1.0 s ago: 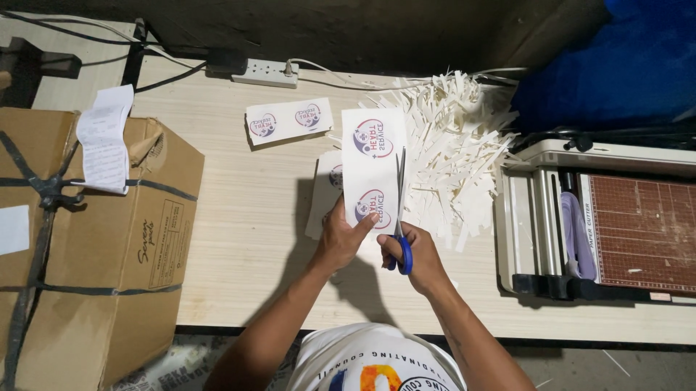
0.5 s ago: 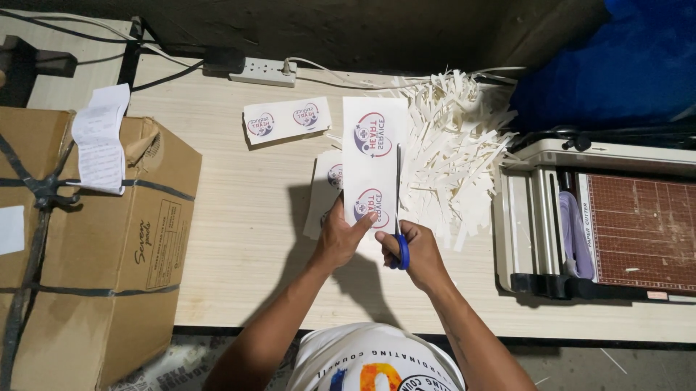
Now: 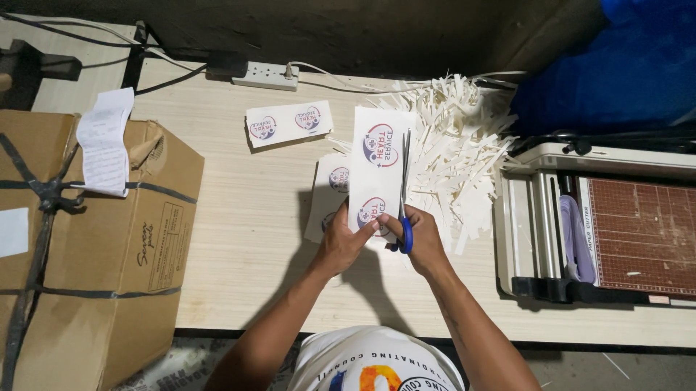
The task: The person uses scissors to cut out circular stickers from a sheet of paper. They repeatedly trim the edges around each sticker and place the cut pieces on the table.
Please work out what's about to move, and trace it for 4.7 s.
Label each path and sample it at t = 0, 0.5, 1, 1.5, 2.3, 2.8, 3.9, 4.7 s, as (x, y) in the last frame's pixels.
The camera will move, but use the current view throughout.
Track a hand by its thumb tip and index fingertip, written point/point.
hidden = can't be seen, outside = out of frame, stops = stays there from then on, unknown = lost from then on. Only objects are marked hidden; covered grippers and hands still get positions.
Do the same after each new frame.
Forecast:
blue-handled scissors: (402, 206) (411, 203) (428, 198) (463, 193) (386, 242) (382, 240) (392, 227) (394, 228)
white sticker sheet with two round logos: (378, 176) (387, 188) (388, 196) (381, 206) (316, 187) (318, 187) (335, 196) (337, 195)
left hand: (378, 222)/(374, 200) (382, 232)/(376, 208) (381, 237)/(375, 215) (340, 218)/(340, 195) (363, 193)/(361, 188) (367, 191)/(365, 188) (380, 206)/(376, 201) (382, 208)/(377, 204)
right hand: (382, 216)/(380, 216) (389, 214)/(386, 214) (404, 213)/(406, 219) (433, 209)/(438, 204) (369, 265)/(373, 260) (364, 264)/(369, 265) (372, 250)/(378, 256) (374, 249)/(382, 257)

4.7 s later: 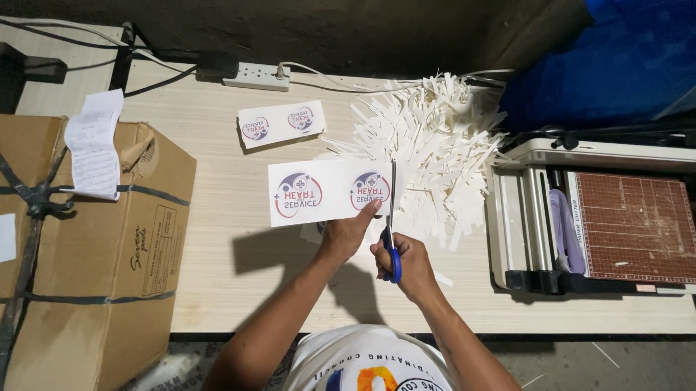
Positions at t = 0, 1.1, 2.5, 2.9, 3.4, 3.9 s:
blue-handled scissors: (390, 224) (412, 201) (381, 231) (386, 222) (388, 219) (398, 214)
white sticker sheet with two round logos: (334, 192) (380, 161) (362, 138) (368, 146) (367, 153) (378, 169)
left hand: (378, 204)/(373, 201) (377, 211)/(372, 200) (366, 189)/(359, 176) (370, 197)/(363, 183) (372, 202)/(366, 191) (380, 218)/(375, 204)
right hand: (371, 246)/(380, 253) (387, 224)/(389, 223) (364, 255)/(370, 261) (367, 246)/(373, 252) (369, 242)/(376, 250) (377, 229)/(380, 235)

